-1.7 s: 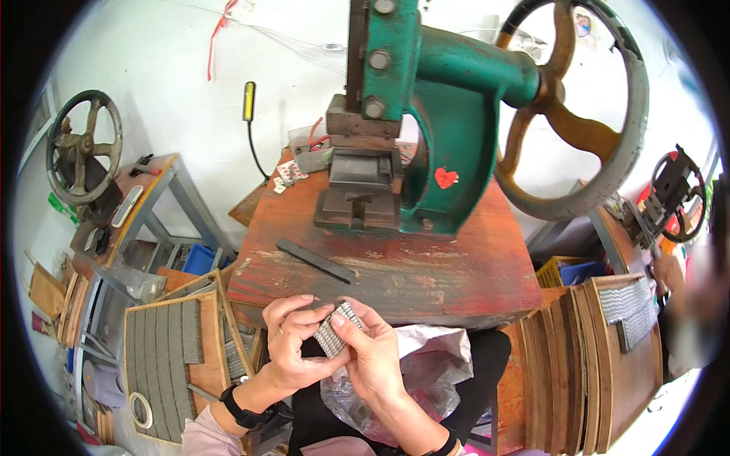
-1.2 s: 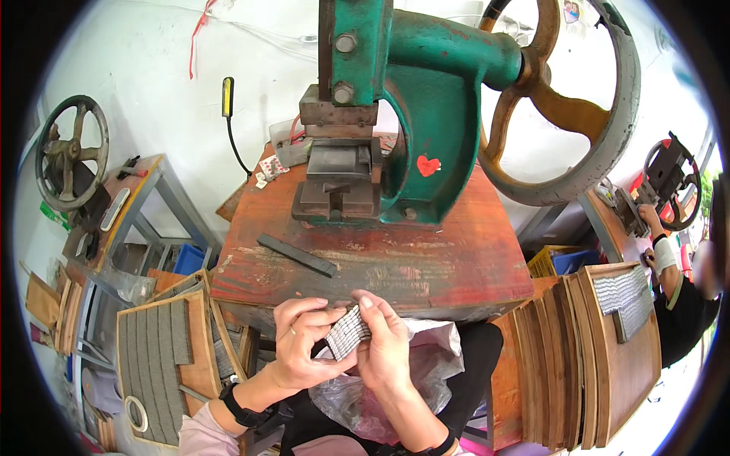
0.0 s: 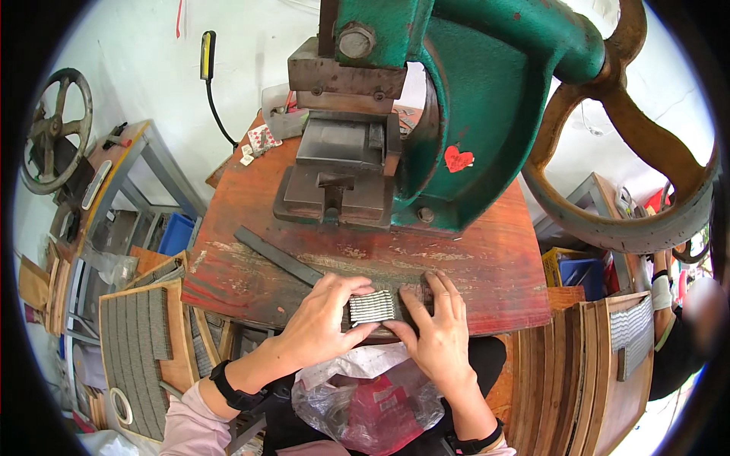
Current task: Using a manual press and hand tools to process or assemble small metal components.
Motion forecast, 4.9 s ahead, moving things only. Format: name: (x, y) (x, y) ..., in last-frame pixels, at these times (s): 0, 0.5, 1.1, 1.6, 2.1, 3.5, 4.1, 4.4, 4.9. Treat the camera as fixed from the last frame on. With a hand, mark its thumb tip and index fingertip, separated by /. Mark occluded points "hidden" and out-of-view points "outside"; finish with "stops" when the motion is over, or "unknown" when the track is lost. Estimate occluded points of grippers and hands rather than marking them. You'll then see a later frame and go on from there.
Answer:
cylindrical steel rod: (171, 390) (171, 390) (171, 390) (186, 391) (248, 353) (383, 271) (388, 275) (395, 281) (410, 292)
left hand: (373, 326)/(367, 276) (376, 322)/(373, 271) (326, 341)/(324, 327) (185, 387)/(179, 396) (251, 356)/(243, 330) (389, 324)/(369, 279) (391, 324)/(371, 283) stops
right hand: (390, 321)/(400, 289) (395, 319)/(397, 277) (410, 313)/(405, 263) (404, 323)/(403, 268) (355, 338)/(351, 307) (389, 279)/(401, 256) (390, 285)/(399, 263) (392, 291)/(403, 269) (403, 293)/(415, 274)

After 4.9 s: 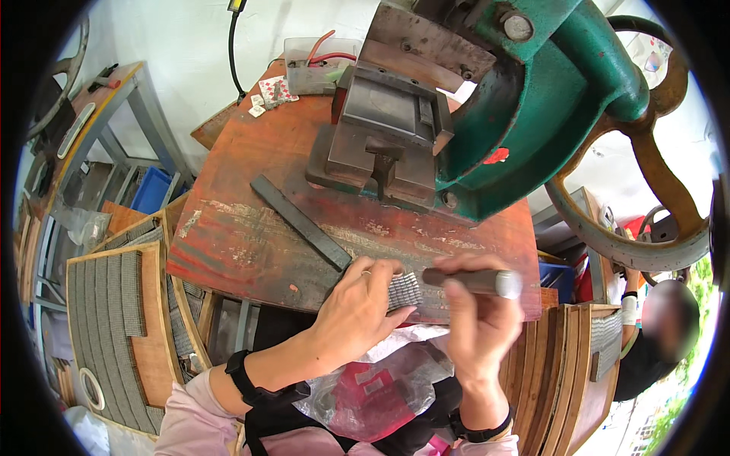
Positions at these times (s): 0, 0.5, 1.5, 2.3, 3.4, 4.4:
stack of small ribbed metal pieces: (403, 292) (401, 290) (399, 290) (396, 285) outside outside
cylindrical steel rod: (470, 280) (464, 284) (460, 284) (147, 369) hidden hidden
left hand: (409, 310)/(397, 267) (405, 308)/(394, 266) (412, 302)/(404, 243) (159, 382)/(158, 385) (338, 344)/(320, 342) (355, 372)/(344, 365)
right hand: (439, 279)/(455, 261) (433, 286)/(446, 271) (436, 284)/(445, 267) (396, 307)/(399, 266) outside outside

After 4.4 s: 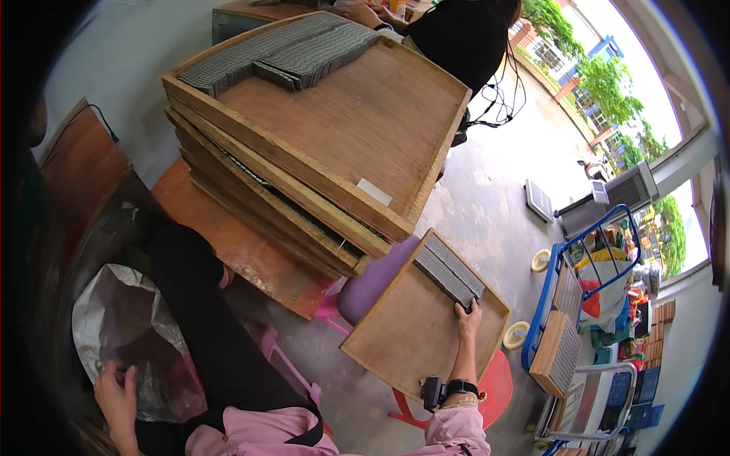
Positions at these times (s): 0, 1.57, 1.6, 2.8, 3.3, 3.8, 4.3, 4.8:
stack of small ribbed metal pieces: hidden hidden outside (43, 309) hidden hidden hidden hidden
left hand: (126, 369)/(118, 372) outside outside (63, 320)/(52, 297) unknown
right hand: (456, 303)/(473, 299) (107, 376)/(99, 373) (108, 374)/(101, 372) (61, 313)/(35, 278) unknown

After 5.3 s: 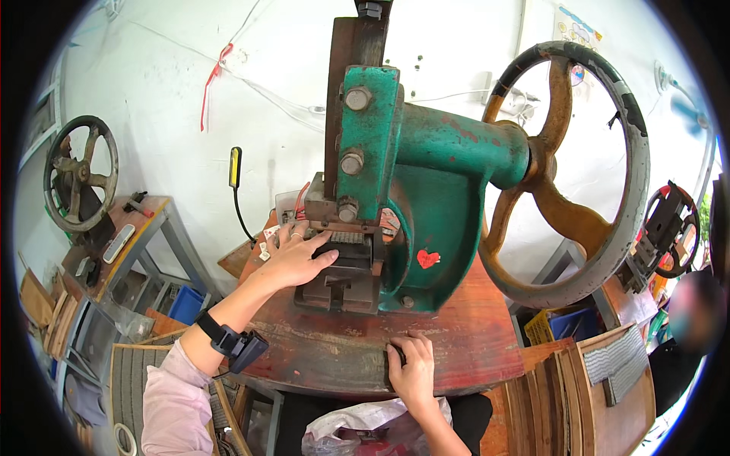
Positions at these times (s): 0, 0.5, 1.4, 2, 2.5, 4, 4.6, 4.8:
flat dark metal bar: (339, 250) (342, 249) (330, 251) (330, 251) (328, 249) (336, 251) (298, 321) (298, 321)
left hand: (337, 255)/(326, 236) (338, 254)/(331, 234) (340, 252)/(337, 255) (338, 255)/(335, 258) (339, 252)/(337, 253) (330, 261)/(305, 224) (342, 256)/(327, 227) (353, 255)/(340, 230)
right hand: (393, 349)/(396, 339) (457, 330)/(455, 317) (578, 256)/(593, 248) (615, 251)/(608, 247) (608, 158)/(601, 175) (608, 86)/(622, 101) (583, 72)/(610, 77) (611, 86)/(627, 99)

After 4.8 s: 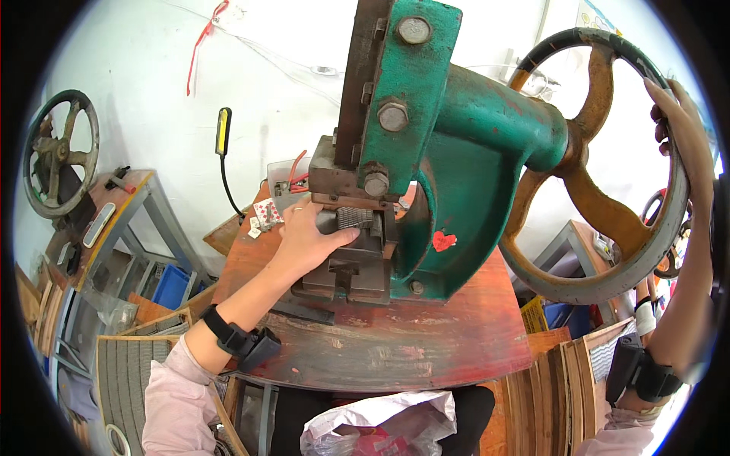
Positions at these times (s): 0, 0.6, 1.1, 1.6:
stack of small ribbed metal pieces: (355, 218) (284, 341) (360, 432) (357, 418)
left hand: (358, 234)/(343, 204) (300, 342)/(273, 322) (359, 428)/(343, 421) (361, 420)/(340, 406)
right hand: (648, 85)/(658, 101) (397, 370)/(404, 349) (358, 414)/(360, 388) (378, 402)/(376, 374)

